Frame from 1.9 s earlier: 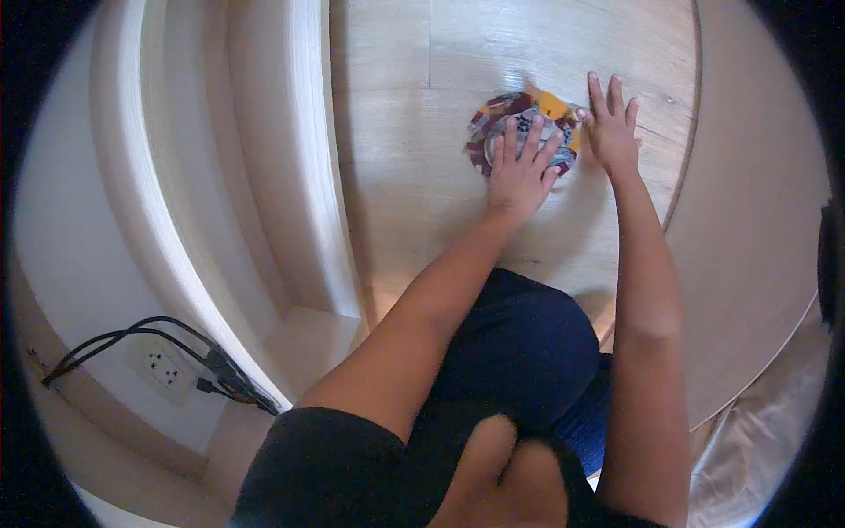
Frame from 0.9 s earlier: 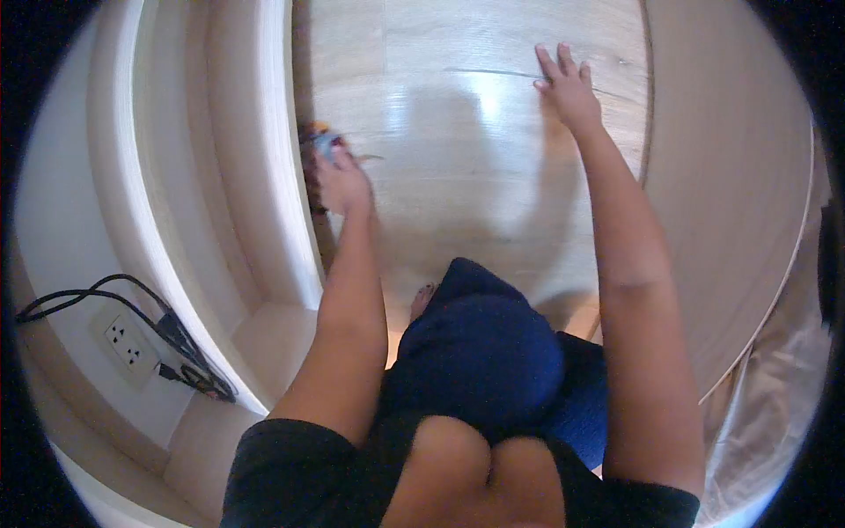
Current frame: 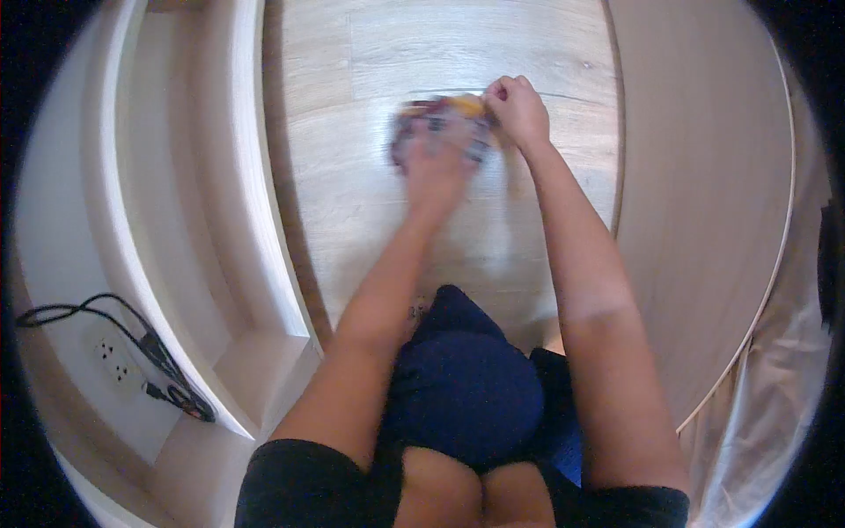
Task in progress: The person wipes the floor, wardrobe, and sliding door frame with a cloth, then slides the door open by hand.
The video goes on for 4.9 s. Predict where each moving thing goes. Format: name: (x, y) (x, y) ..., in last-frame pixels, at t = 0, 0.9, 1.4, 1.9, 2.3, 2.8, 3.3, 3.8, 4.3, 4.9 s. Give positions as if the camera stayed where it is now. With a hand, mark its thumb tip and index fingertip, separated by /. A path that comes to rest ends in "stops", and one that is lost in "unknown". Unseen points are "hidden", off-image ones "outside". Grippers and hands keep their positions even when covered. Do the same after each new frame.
multicolored round patchwork cloth: (441, 135) (514, 162) (531, 182) (597, 243) (584, 256) (595, 247) (506, 229) (483, 220) (479, 217) (426, 243)
left hand: (472, 163)/(470, 127) (435, 178)/(462, 149) (358, 234)/(365, 206) (344, 315)/(338, 287) (350, 297)/(347, 270) (332, 340)/(329, 315) (353, 331)/(351, 314) (360, 305)/(351, 286) (399, 304)/(387, 273) (383, 305)/(367, 277)
right hand: (487, 94)/(492, 96) (466, 172)/(474, 139) (507, 172)/(523, 149) (566, 232)/(586, 206) (554, 240)/(576, 218) (570, 242)/(584, 216) (466, 235)/(473, 201) (442, 217)/(451, 184) (417, 221)/(453, 170) (398, 254)/(403, 220)

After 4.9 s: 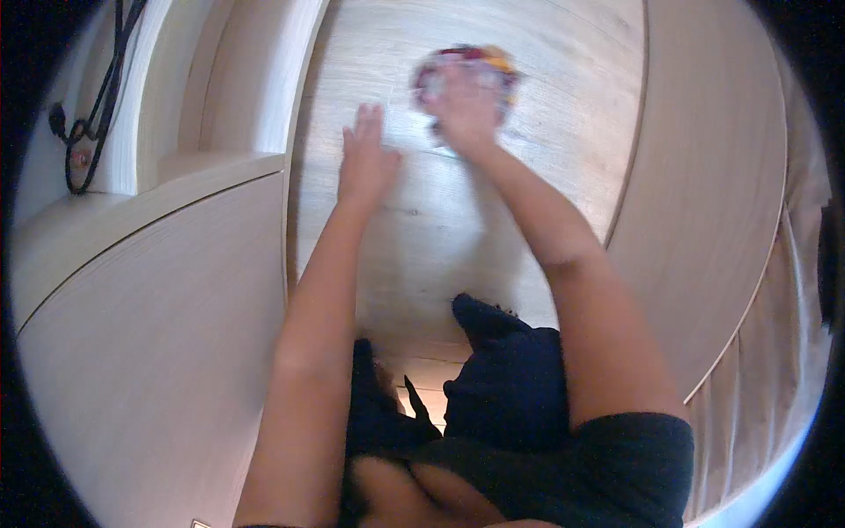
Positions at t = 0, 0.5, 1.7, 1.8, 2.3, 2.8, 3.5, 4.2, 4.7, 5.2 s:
multicolored round patchwork cloth: (466, 91) (612, 197) (350, 113) (333, 92) (307, 174) (326, 190) (480, 223) (490, 261) (534, 303) (541, 326)
left hand: (392, 155)/(388, 110) (354, 179)/(350, 143) (390, 120)/(375, 85) (357, 92)/(340, 64) (325, 158)/(306, 151) (360, 200)/(346, 173) (483, 264)/(509, 251) (468, 288)/(489, 274) (461, 294)/(488, 272) (479, 300)/(504, 264)
right hand: (430, 96)/(448, 63) (598, 186)/(620, 172) (494, 155)/(480, 145) (497, 157)/(482, 149) (533, 181)/(521, 174) (546, 211)/(535, 203) (562, 253)/(559, 239) (472, 276)/(484, 250) (518, 308)/(545, 293) (533, 328)/(560, 318)

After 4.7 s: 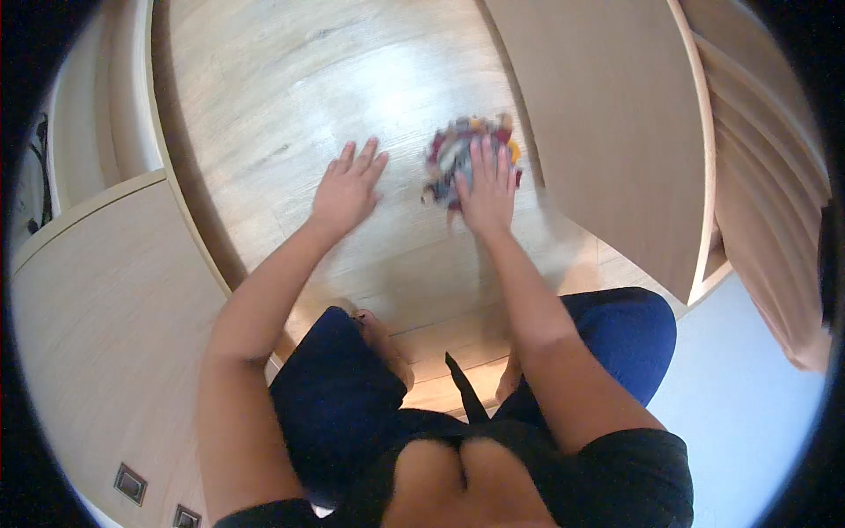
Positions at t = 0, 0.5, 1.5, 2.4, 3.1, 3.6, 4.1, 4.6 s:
multicolored round patchwork cloth: (473, 161) (507, 186) (337, 190) (436, 63) (217, 184) (238, 239) (320, 170) (390, 236)
left hand: (370, 191)/(381, 152) (405, 191)/(397, 136) (345, 258)/(310, 223) (344, 256)/(308, 223) (316, 292)/(275, 277) (321, 287)/(278, 282) (323, 289)/(277, 310) (323, 287)/(275, 306)
right hand: (458, 177)/(476, 143) (499, 193)/(524, 165) (342, 200)/(324, 177) (424, 66)/(441, 37) (212, 204)/(209, 186) (240, 254)/(230, 240) (312, 184)/(301, 159) (392, 248)/(382, 225)

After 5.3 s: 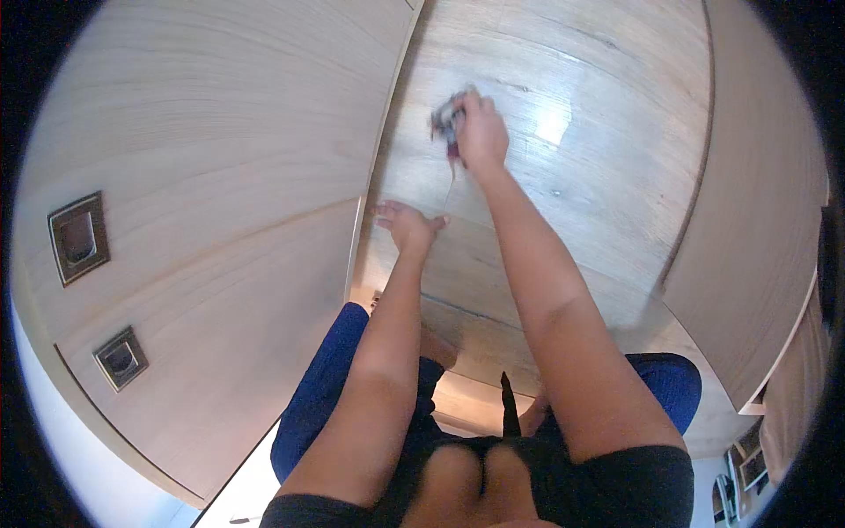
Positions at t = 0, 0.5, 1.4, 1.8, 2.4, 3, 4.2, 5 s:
multicolored round patchwork cloth: (456, 123) (380, 93) (383, 104) (391, 68) (407, 64) (147, 117) (133, 156) (186, 128)
left hand: (448, 222)/(382, 201) (430, 214)/(399, 199) unknown
right hand: (458, 122)/(465, 111) (376, 75)/(382, 67) (382, 72)/(384, 66) (389, 33)/(395, 27) (404, 31)/(407, 27) (146, 137)/(138, 115) (100, 152)/(103, 121) (134, 118)/(182, 51)

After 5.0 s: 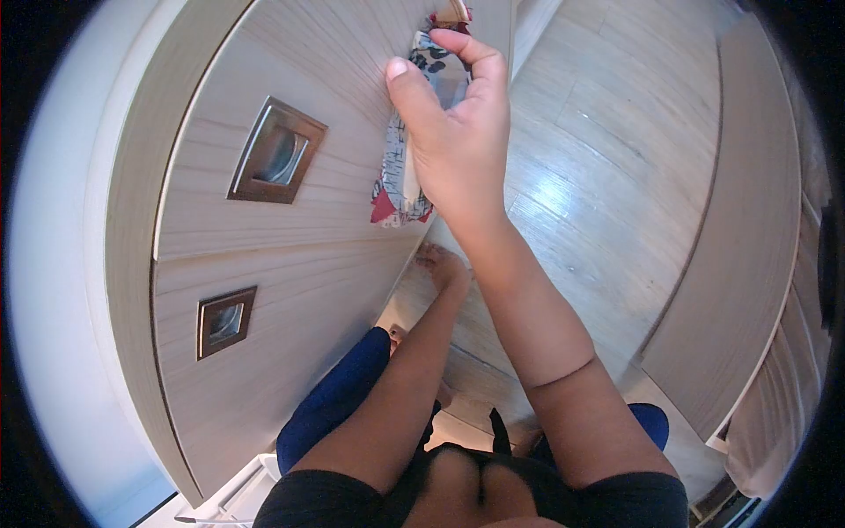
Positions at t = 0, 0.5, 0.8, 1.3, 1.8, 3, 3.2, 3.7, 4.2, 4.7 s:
multicolored round patchwork cloth: (416, 121) (415, 132) (421, 128) (421, 116) (437, 90) (442, 219) (424, 232) (466, 196) (635, 318) (632, 342)
left hand: (449, 256)/(429, 242) (456, 255)/(431, 239) (459, 253)/(433, 233) (476, 274)/(439, 241) (476, 270)/(435, 239) (474, 269)/(434, 238) (476, 270)/(435, 239) (467, 272)/(433, 243) (465, 275)/(424, 238) (530, 279)/(527, 242)
right hand: (382, 76)/(431, 50) (363, 127)/(405, 90) (356, 132)/(400, 91) (362, 120)/(409, 78) (385, 58)/(433, 29) (453, 183)/(462, 183) (436, 202)/(449, 192) (448, 198)/(455, 177) (627, 309)/(644, 300) (622, 335)/(641, 330)

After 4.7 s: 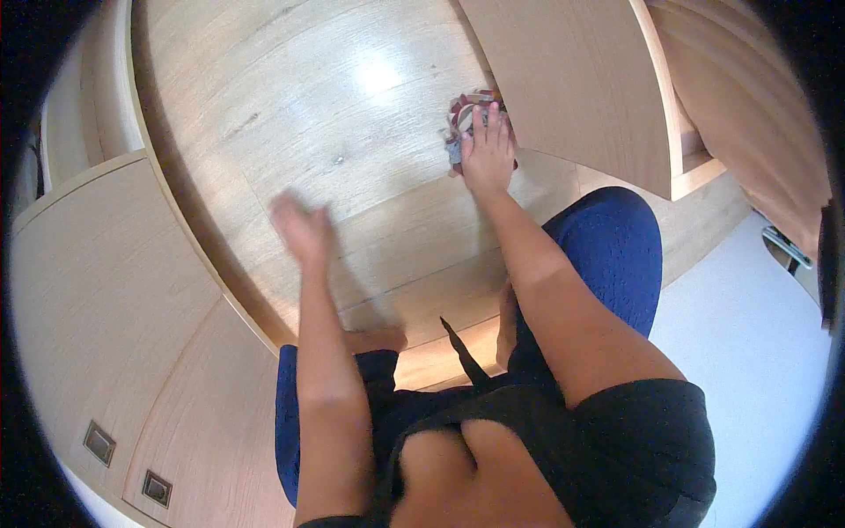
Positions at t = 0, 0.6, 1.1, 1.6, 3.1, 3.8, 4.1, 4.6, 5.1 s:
multicolored round patchwork cloth: (478, 131) (441, 55) (502, 165) (580, 146) (813, 297) (782, 249) (711, 238) (627, 193) (596, 229)
left hand: (322, 209)/(284, 195) (396, 167)/(377, 119) (399, 156)/(377, 108) (528, 199)/(540, 178) unknown
right hand: (459, 137)/(472, 109) (425, 56)/(437, 29) (503, 190)/(485, 169) (572, 158)/(575, 131) (808, 318)/(804, 301) (782, 276)/(780, 271) (705, 262)/(700, 260) (615, 193)/(624, 193) (601, 218)/(603, 230)

